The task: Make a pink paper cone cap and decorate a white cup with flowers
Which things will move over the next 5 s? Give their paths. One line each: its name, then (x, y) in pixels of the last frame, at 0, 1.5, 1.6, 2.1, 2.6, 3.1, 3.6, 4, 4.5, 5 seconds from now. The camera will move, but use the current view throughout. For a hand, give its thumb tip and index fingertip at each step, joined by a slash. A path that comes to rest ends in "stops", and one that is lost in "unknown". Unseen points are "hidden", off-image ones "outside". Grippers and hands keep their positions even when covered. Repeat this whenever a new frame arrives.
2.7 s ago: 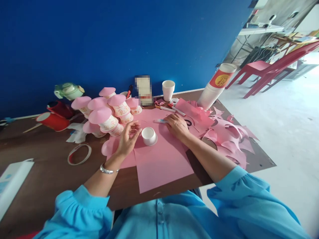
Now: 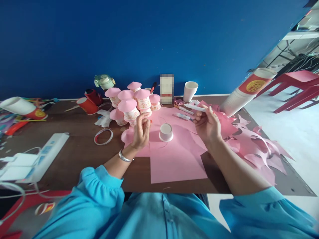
white marker with orange-red end: (196, 108) (189, 120) (189, 120) (189, 121) (176, 126) (195, 131) (199, 132) (191, 151) (191, 155) (192, 150)
right hand: (203, 109)/(198, 109) (186, 119)/(186, 120) (187, 118)/(186, 118) (186, 119)/(182, 116) (166, 143)/(170, 119) (183, 126)/(181, 122) (186, 127)/(184, 128) (176, 144)/(177, 144) stops

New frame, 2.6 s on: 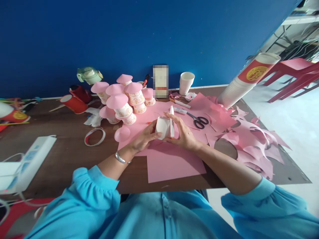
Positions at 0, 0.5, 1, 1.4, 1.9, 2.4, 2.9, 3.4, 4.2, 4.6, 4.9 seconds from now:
white marker with orange-red end: (172, 121) (192, 126) (197, 127) (189, 148) (189, 153) (190, 148) stops
right hand: (162, 140)/(165, 115) (180, 122)/(177, 117) (182, 122)/(181, 123) (172, 142)/(173, 142) (175, 142)/(174, 144) (174, 140)/(174, 142) stops

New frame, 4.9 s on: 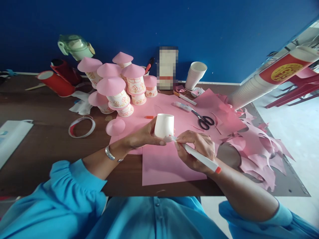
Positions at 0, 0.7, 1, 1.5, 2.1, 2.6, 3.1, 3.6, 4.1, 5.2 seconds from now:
white paper cup: (164, 127) (164, 126) (165, 127) (164, 127) (165, 127) (161, 121) (165, 124) stops
white marker with orange-red end: (196, 155) (197, 155) (196, 154) (195, 154) (193, 155) (200, 144) (185, 150) (202, 161) (194, 154) (192, 153)
left hand: (170, 144)/(170, 125) (169, 144)/(169, 125) (168, 144)/(170, 125) (168, 145)/(170, 123) (168, 145)/(172, 123) (163, 135)/(168, 122) (164, 141)/(174, 124) (166, 140)/(169, 115) stops
right hand: (178, 141)/(178, 144) (178, 142)/(178, 144) (177, 141)/(177, 144) (177, 141)/(177, 144) (175, 144)/(176, 148) (183, 134)/(182, 131) (178, 142)/(171, 141) (180, 147)/(175, 137) (178, 141)/(180, 144) (177, 140)/(179, 145)

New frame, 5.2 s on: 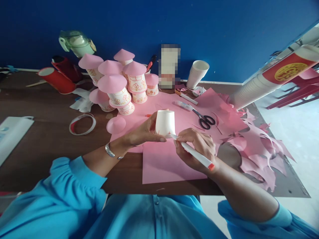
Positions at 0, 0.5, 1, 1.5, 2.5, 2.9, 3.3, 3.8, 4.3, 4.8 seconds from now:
white marker with orange-red end: (193, 152) (199, 148) (187, 143) (188, 151) (190, 155) (189, 154) (189, 156) (191, 140) (183, 148) (193, 162)
left hand: (168, 140)/(170, 113) (165, 136)/(170, 116) (165, 132)/(174, 118) (169, 138)/(173, 124) (170, 140)/(172, 123) (170, 140)/(171, 121) (170, 140)/(172, 122) (165, 134)/(173, 117) (165, 141)/(175, 127) (169, 142)/(171, 123)
right hand: (178, 139)/(179, 143) (183, 136)/(181, 134) (182, 135)/(177, 132) (176, 143)/(172, 137) (175, 140)/(177, 143) (174, 141)/(176, 142) (174, 142)/(175, 146) (181, 134)/(180, 131) (177, 141)/(173, 137) (177, 147)/(177, 149)

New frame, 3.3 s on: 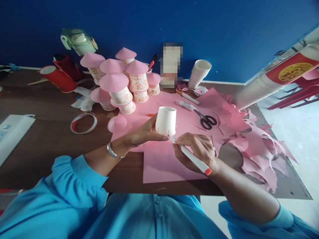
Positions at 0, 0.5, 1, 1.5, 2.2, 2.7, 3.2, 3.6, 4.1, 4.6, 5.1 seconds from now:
white marker with orange-red end: (191, 156) (193, 140) (185, 147) (195, 162) (192, 161) (191, 160) (196, 155) (189, 143) (199, 165) (193, 162) (191, 160)
left hand: (171, 140)/(173, 121) (166, 134)/(174, 117) (167, 141)/(176, 126) (171, 141)/(172, 123) (172, 143)/(174, 124) (171, 143)/(174, 124) (169, 141)/(174, 120) (168, 137)/(180, 122) (168, 139)/(175, 124) (170, 141)/(170, 116) (170, 142)/(170, 118)
right hand: (176, 142)/(176, 146) (183, 133)/(182, 130) (179, 141)/(175, 137) (179, 147)/(179, 149) (176, 147)/(176, 148) (176, 147)/(176, 148) (183, 142)/(180, 142) (178, 136)/(178, 134) (182, 154)/(177, 141) (177, 147)/(178, 149) (176, 146)/(177, 147)

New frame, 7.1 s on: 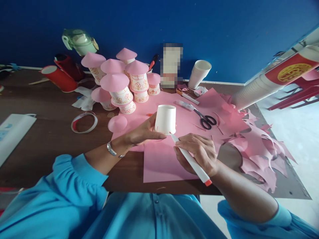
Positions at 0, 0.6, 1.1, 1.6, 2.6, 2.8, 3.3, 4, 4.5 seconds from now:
white marker with orange-red end: (191, 161) (189, 159) (189, 158) (189, 157) (192, 158) (191, 157) (196, 160) (186, 130) (192, 126)
left hand: (168, 138)/(172, 117) (170, 139)/(172, 117) (170, 140)/(172, 118) (170, 140)/(171, 117) (167, 140)/(177, 128) (166, 141)/(177, 128) (163, 142)/(176, 129) (171, 141)/(172, 117) (163, 133)/(173, 120)
right hand: (176, 147)/(177, 147) (175, 147)/(175, 147) (175, 146)/(175, 145) (175, 146)/(174, 145) (178, 145)/(177, 145) (177, 145)/(176, 146) (180, 146)/(178, 146) (172, 138)/(175, 121) (177, 135)/(182, 116)

